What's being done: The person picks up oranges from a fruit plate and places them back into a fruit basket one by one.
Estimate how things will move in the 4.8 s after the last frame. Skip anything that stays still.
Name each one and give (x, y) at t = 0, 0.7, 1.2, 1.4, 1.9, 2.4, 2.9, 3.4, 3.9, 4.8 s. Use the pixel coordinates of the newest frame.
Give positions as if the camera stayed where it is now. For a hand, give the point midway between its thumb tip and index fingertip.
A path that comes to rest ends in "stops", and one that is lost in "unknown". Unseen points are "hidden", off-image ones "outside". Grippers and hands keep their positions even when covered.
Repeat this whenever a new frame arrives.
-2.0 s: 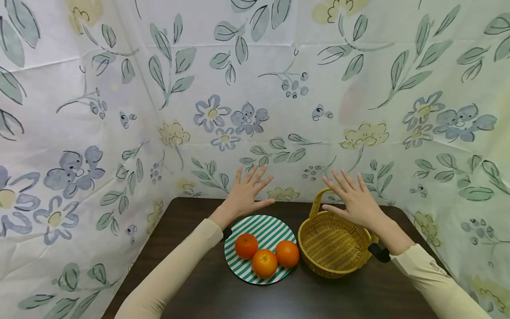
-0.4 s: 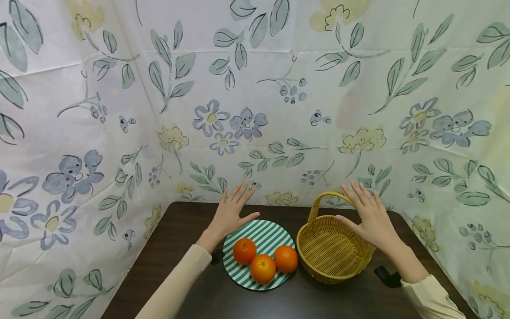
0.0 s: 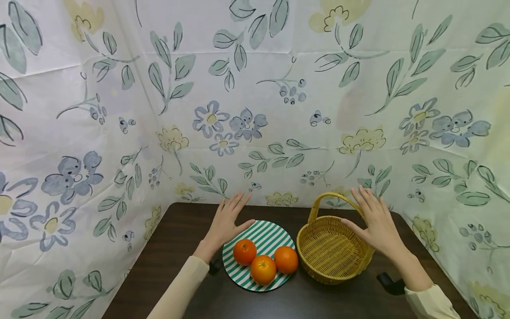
small dark orange: (245, 253) (245, 253) (245, 253) (245, 253) (245, 253) (245, 253) (245, 253) (245, 252) (245, 250) (248, 240)
right hand: (349, 207) (360, 217) (365, 225) (365, 230) (368, 240) (368, 251) (363, 259) stops

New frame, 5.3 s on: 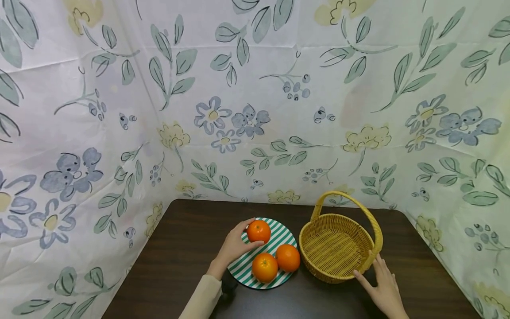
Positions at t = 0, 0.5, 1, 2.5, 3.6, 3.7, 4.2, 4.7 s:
small dark orange: (258, 233) (270, 232) (280, 230) (308, 227) (316, 229) (317, 229) (320, 231) (323, 237)
left hand: (258, 232) (270, 230) (280, 227) (311, 224) (318, 227) (319, 227) (323, 229) (327, 236)

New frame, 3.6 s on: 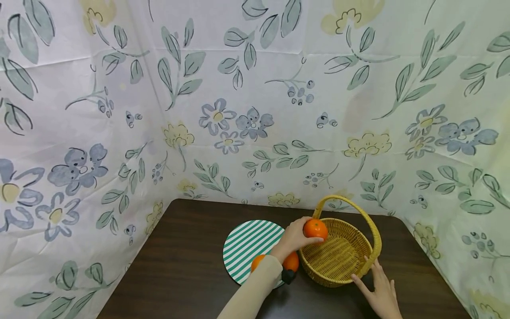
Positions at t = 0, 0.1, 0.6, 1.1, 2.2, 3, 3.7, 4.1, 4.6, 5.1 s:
small dark orange: (316, 231) (317, 232) (320, 234) (322, 240) (319, 247) stops
left hand: (318, 229) (319, 229) (323, 232) (326, 239) (321, 239) (312, 238) (302, 240) (300, 245) (295, 249) (288, 253)

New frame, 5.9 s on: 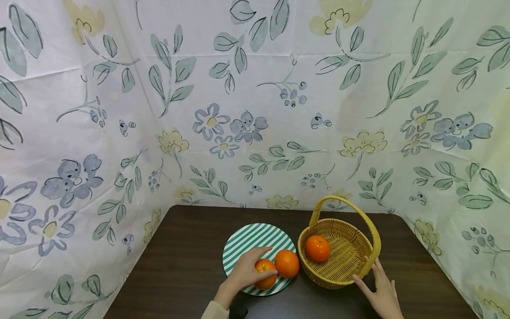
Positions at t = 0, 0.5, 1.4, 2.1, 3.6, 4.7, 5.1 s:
large light orange: (265, 274) (265, 274) (265, 272) (268, 264) (293, 256) (316, 257) (321, 259)
left hand: (275, 261) (271, 267) (270, 270) (272, 263) (300, 254) (321, 254) (327, 256)

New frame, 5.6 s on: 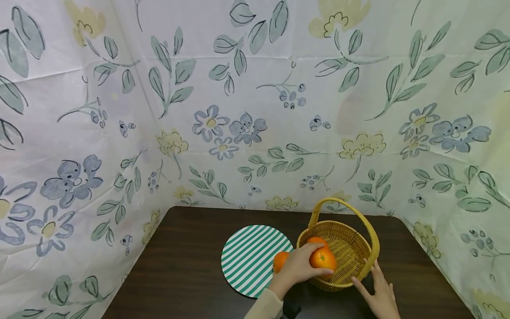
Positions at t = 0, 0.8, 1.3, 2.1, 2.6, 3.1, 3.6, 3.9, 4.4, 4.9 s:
large light orange: (323, 262) (331, 263) stops
left hand: (330, 260) (338, 262) (342, 263) (343, 262) (340, 261) (333, 258) (329, 259) (329, 261) (322, 263) (315, 264)

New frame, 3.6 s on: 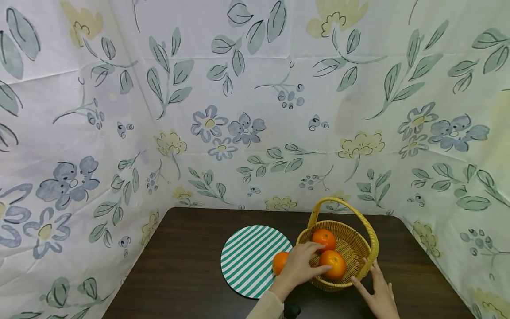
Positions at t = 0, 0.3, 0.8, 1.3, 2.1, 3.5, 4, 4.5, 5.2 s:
medium orange: (282, 263) (282, 263) (282, 263) (282, 263) (282, 263) (286, 265) (288, 258) (290, 253) (300, 247)
left hand: (329, 259) (328, 261) (321, 263) (314, 264) (300, 264) (294, 264) (295, 259) (296, 252) (306, 246)

